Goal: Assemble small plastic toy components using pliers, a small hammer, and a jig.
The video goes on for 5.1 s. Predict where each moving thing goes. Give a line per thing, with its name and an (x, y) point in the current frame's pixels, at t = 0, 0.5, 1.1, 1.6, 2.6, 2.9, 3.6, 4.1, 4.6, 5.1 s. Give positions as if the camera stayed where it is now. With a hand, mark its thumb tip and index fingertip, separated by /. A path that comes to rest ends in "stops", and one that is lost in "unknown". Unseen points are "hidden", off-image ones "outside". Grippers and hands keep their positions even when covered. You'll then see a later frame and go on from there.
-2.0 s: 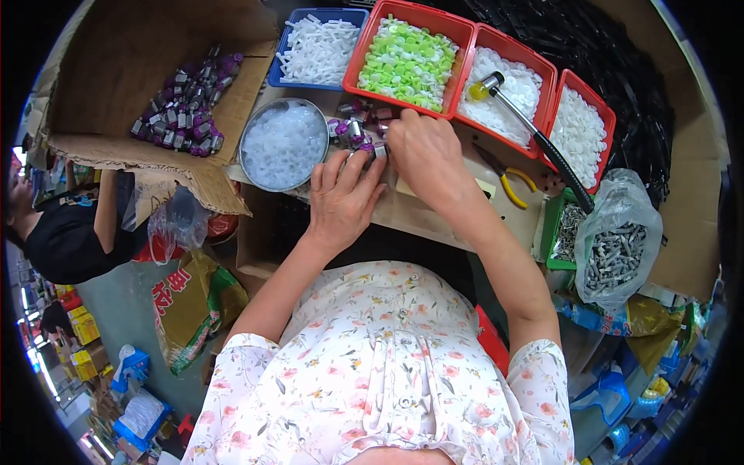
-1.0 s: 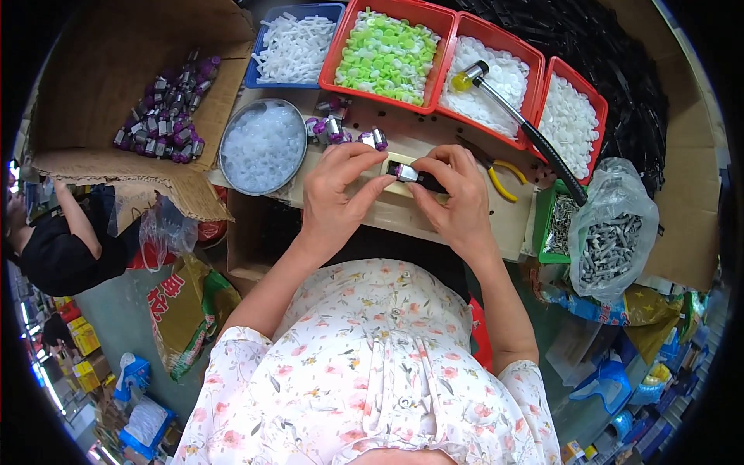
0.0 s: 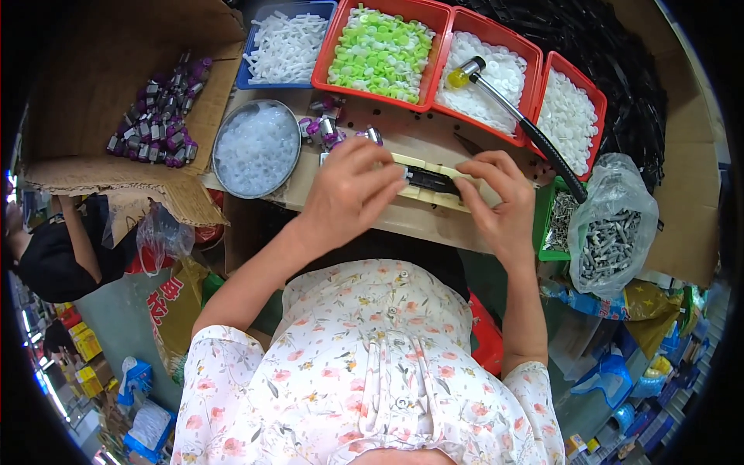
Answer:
green plastic gear: hidden hidden (408, 53) (471, 183) (475, 198) (457, 198) (420, 178) stops
thin metal pin: hidden hidden hidden (506, 206) (469, 208) (455, 202) hidden hidden hidden hidden
left hand: (392, 185)/(400, 167) (381, 68)/(378, 65) (398, 61)/(392, 54) (448, 173)/(459, 172) (448, 196)/(458, 196) (440, 214)/(442, 197) (399, 200)/(399, 172) (406, 210)/(414, 185) (409, 203)/(412, 184) (446, 115)/(446, 112)
right hand: (461, 183)/(463, 168) (552, 226)/(554, 220) (553, 232)/(555, 229) (517, 207)/(518, 200) (475, 210)/(483, 201) (460, 204)/(466, 197) (432, 184)/(432, 174) (430, 181)/(430, 170) (451, 188)/(458, 178) (555, 231)/(556, 223)

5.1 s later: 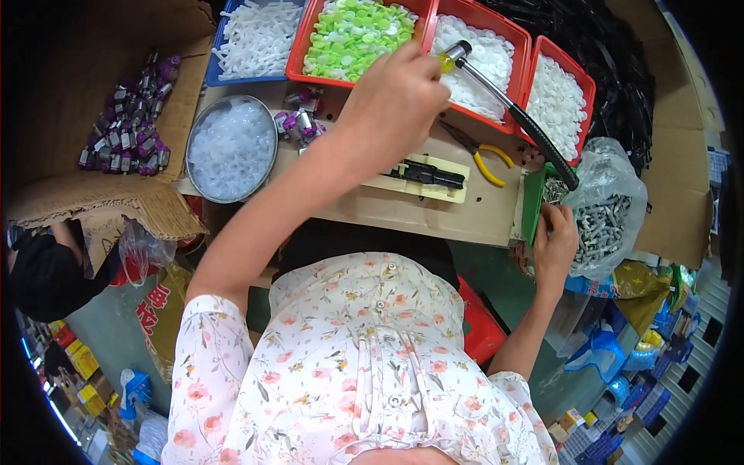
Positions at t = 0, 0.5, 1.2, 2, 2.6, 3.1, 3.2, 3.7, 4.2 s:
white plastic gear: hidden hidden (460, 67) (489, 123) (457, 157) (420, 170) (416, 170) (407, 173) (407, 170)
left hand: (431, 103)/(430, 100) (454, 81)/(451, 80) (456, 71)/(453, 63) (476, 121)/(479, 114) (443, 169)/(452, 149) (414, 182)/(414, 152) (401, 185)/(400, 156) (397, 207)/(402, 186) (389, 201)/(404, 178)
right hand: (544, 216)/(545, 208) (551, 211)/(553, 205) (493, 126)/(499, 115) (494, 136)/(504, 123) (460, 164)/(467, 153) (430, 178)/(432, 170) (427, 179)/(428, 169) (421, 182)/(421, 173) (421, 184)/(419, 175)

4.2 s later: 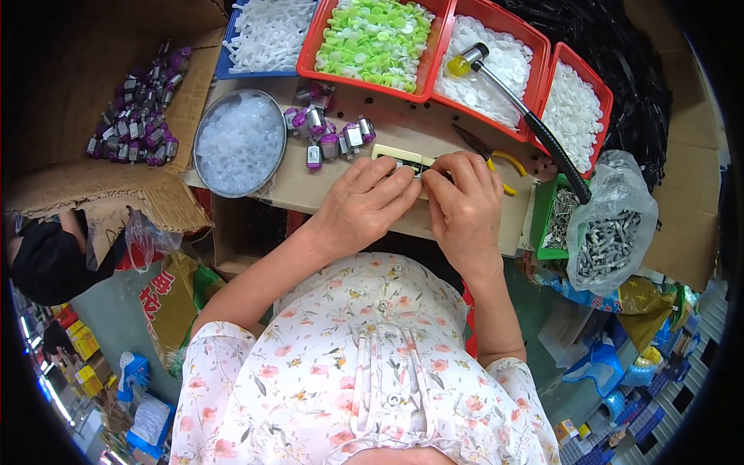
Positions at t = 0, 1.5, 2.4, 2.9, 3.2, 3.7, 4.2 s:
white plastic gear: hidden hidden (534, 146) (517, 162) (507, 163) (504, 183) (466, 188)
thin metal pin: hidden hidden (529, 164) (507, 167) (496, 168) (498, 182) (462, 189)
left hand: (398, 204)/(413, 181) (569, 118)/(573, 118) (526, 135)/(519, 133) (498, 157)/(496, 147) (486, 162)/(488, 154) (487, 196)/(482, 173) (458, 208)/(463, 171)
right hand: (431, 188)/(429, 179) (555, 223)/(557, 220) (530, 176)/(534, 179) (508, 179)/(513, 182) (485, 176)/(496, 177) (494, 186)/(503, 178) (469, 200)/(475, 184)

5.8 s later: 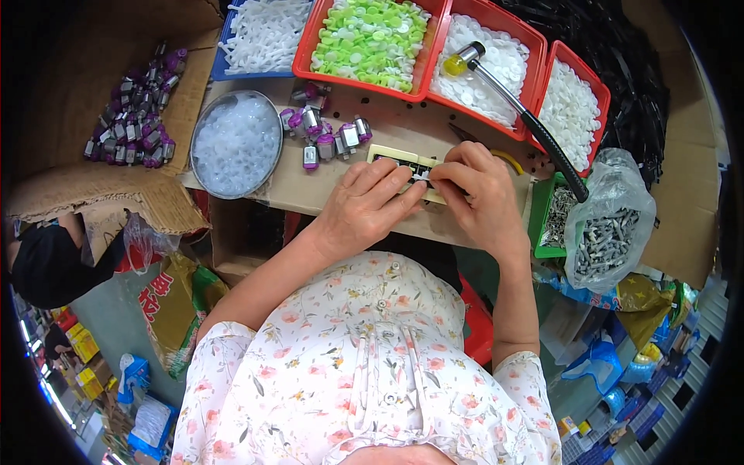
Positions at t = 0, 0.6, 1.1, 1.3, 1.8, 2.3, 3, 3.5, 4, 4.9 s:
gray plastic pump cylinder: hidden hidden hidden hidden hidden hidden hidden (601, 222) (542, 198) (441, 188)
white plastic connecting rod: hidden hidden hidden hidden hidden hidden hidden (247, 78) (293, 99) (397, 158)
left hand: (410, 209)/(421, 186) (411, 206)/(424, 187) (408, 203)/(419, 185) (401, 204)/(412, 185) (352, 125)/(351, 106) (280, 25)/(289, 14) (288, 27)/(294, 18) (243, 75)/(238, 70) (246, 129)/(241, 119) (387, 174)/(384, 153)
right hand: (441, 185)/(438, 172) (444, 191)/(433, 173) (549, 200)/(549, 188) (611, 228)/(614, 220) (605, 227)/(606, 221) (599, 224)/(605, 219) (622, 234)/(624, 231) (604, 225)/(612, 221) (546, 214)/(549, 194) (460, 200)/(453, 182)

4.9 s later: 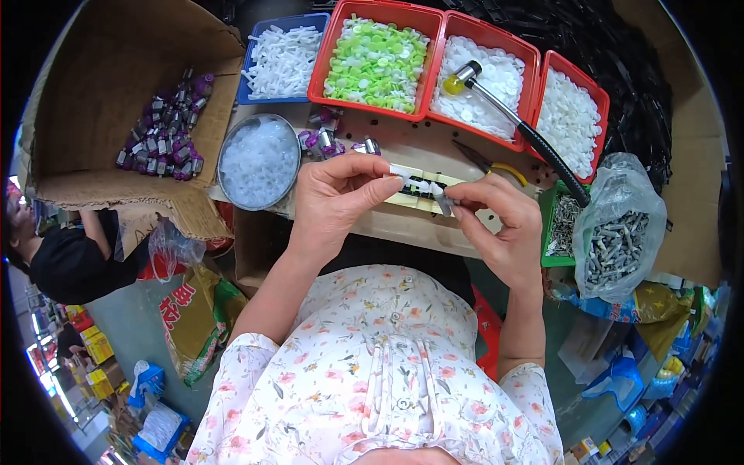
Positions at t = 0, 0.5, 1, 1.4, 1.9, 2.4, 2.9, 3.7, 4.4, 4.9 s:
gray plastic pump cylinder: (442, 200) (476, 194) (473, 200) (453, 193) (448, 202) (453, 214) (465, 200) (457, 197) stops
white plastic connecting rod: (400, 173) (408, 175) (423, 185) (421, 184) (428, 189) (431, 202) (443, 191) (434, 189) stops
left hand: (391, 188)/(388, 168) (403, 190)/(402, 171) (420, 200)/(419, 185) (418, 195)/(418, 181) (422, 202)/(423, 188) (423, 213)/(428, 195) (408, 214)/(427, 194) (404, 217)/(425, 195) (405, 212)/(430, 193) (404, 210)/(419, 200)
right hand: (461, 211)/(452, 193) (464, 196)/(477, 185) (466, 208)/(475, 197) (454, 213)/(474, 176) (453, 222)/(465, 194) (460, 239)/(465, 210) (475, 220)/(481, 198) (473, 215)/(476, 192) (475, 214)/(480, 195) (629, 135)/(632, 127)

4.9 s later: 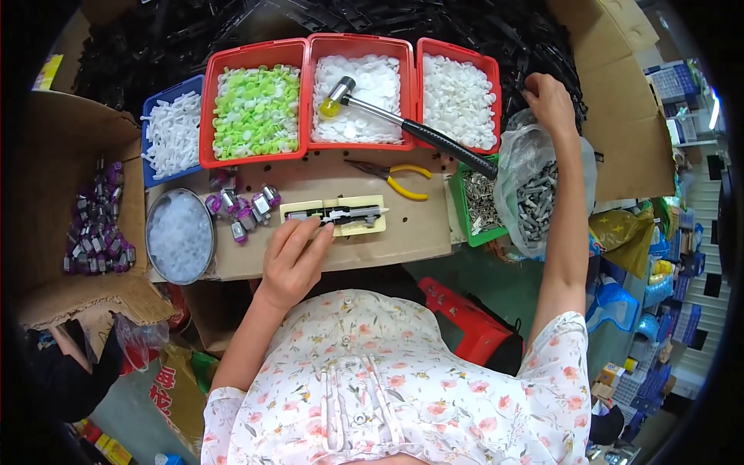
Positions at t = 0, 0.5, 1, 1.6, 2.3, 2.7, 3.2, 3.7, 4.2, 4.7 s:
black plastic housing cover: hidden hidden (500, 57) (340, 182) (389, 226) (369, 249) (342, 213) (328, 214) (341, 213) (343, 213)
left hand: (320, 240)/(328, 227) (320, 234)/(325, 222) (306, 214)/(298, 187) (304, 184)/(316, 180) (330, 222)/(332, 205) unknown
right hand: (528, 86)/(530, 78) (535, 86)/(542, 81) (536, 72)/(533, 68) (384, 190)/(376, 159) (417, 236)/(412, 208) (402, 252)/(395, 231) (372, 224)/(369, 200) (359, 223)/(353, 202) stops

